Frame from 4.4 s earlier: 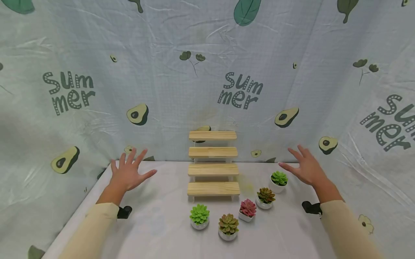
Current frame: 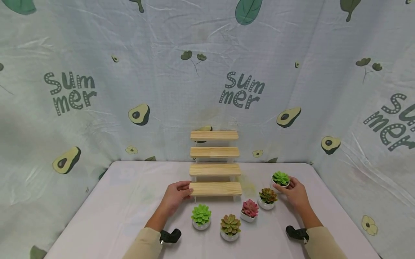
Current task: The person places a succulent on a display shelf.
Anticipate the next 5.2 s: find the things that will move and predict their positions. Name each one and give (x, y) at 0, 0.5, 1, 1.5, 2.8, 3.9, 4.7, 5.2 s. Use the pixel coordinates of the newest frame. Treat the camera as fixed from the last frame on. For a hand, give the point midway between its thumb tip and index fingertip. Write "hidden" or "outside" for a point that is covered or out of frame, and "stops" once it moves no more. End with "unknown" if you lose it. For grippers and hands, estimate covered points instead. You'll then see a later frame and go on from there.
green succulent in tall round white pot: (281, 181) (281, 174) (275, 161) (262, 149) (223, 132) (204, 126) (200, 126) (200, 126)
right hand: (277, 180) (276, 172) (272, 159) (258, 148) (219, 132) (200, 125) (196, 125) (204, 125)

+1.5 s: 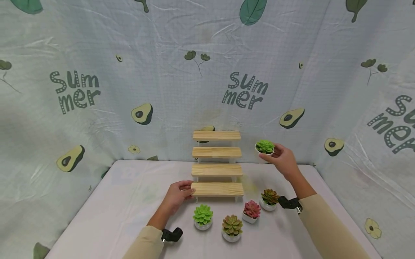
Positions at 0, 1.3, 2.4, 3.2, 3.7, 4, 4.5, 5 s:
green succulent in tall round white pot: (265, 150) (226, 133) (206, 126) (203, 126) stops
right hand: (261, 148) (222, 132) (203, 125) (199, 125) (207, 125) (216, 128) (232, 148) (249, 161)

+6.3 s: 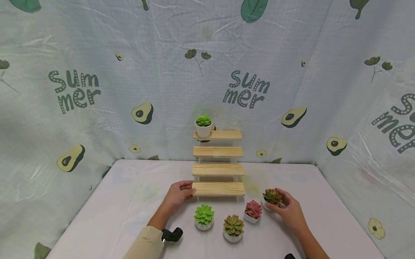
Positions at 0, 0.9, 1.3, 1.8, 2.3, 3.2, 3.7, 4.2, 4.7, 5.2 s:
dark green-brown succulent in round white pot: (272, 199) (271, 198) (267, 187) (258, 169) (248, 152) (236, 129) (233, 128) stops
right hand: (267, 195) (266, 198) (262, 186) (254, 169) (243, 152) (233, 130) (230, 128) stops

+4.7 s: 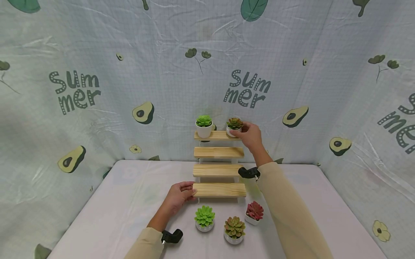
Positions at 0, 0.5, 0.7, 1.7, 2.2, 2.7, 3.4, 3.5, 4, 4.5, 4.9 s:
right hand: (230, 129) (230, 129) (230, 128) (240, 142) (247, 159) (250, 177) (253, 200) (252, 203) (250, 211) (250, 214) (248, 209)

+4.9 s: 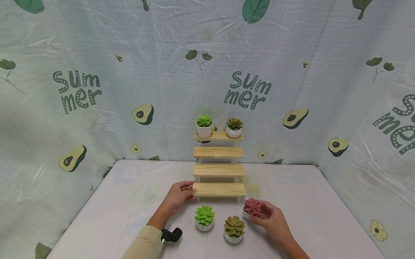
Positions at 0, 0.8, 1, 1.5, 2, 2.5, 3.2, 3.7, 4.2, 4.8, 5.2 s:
pink-red succulent in square white pot: (252, 209) (246, 189) (242, 185) (233, 175) (223, 165) (214, 155) (206, 147) stops
right hand: (247, 208) (241, 189) (238, 185) (231, 175) (220, 166) (212, 156) (203, 148) (202, 146) (202, 145) (208, 145) (220, 154)

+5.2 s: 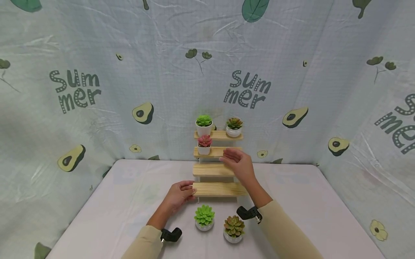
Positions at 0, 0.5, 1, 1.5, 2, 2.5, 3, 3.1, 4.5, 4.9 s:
olive red-tipped succulent in wide white pot: (234, 229) (234, 229) (234, 229) (234, 230) (231, 235) (231, 234) (231, 226) (231, 223) (232, 185) (233, 173)
right hand: (220, 154) (226, 179) (228, 210) (224, 223) (223, 232) (222, 232) (223, 224) (223, 222) (226, 186) (228, 174)

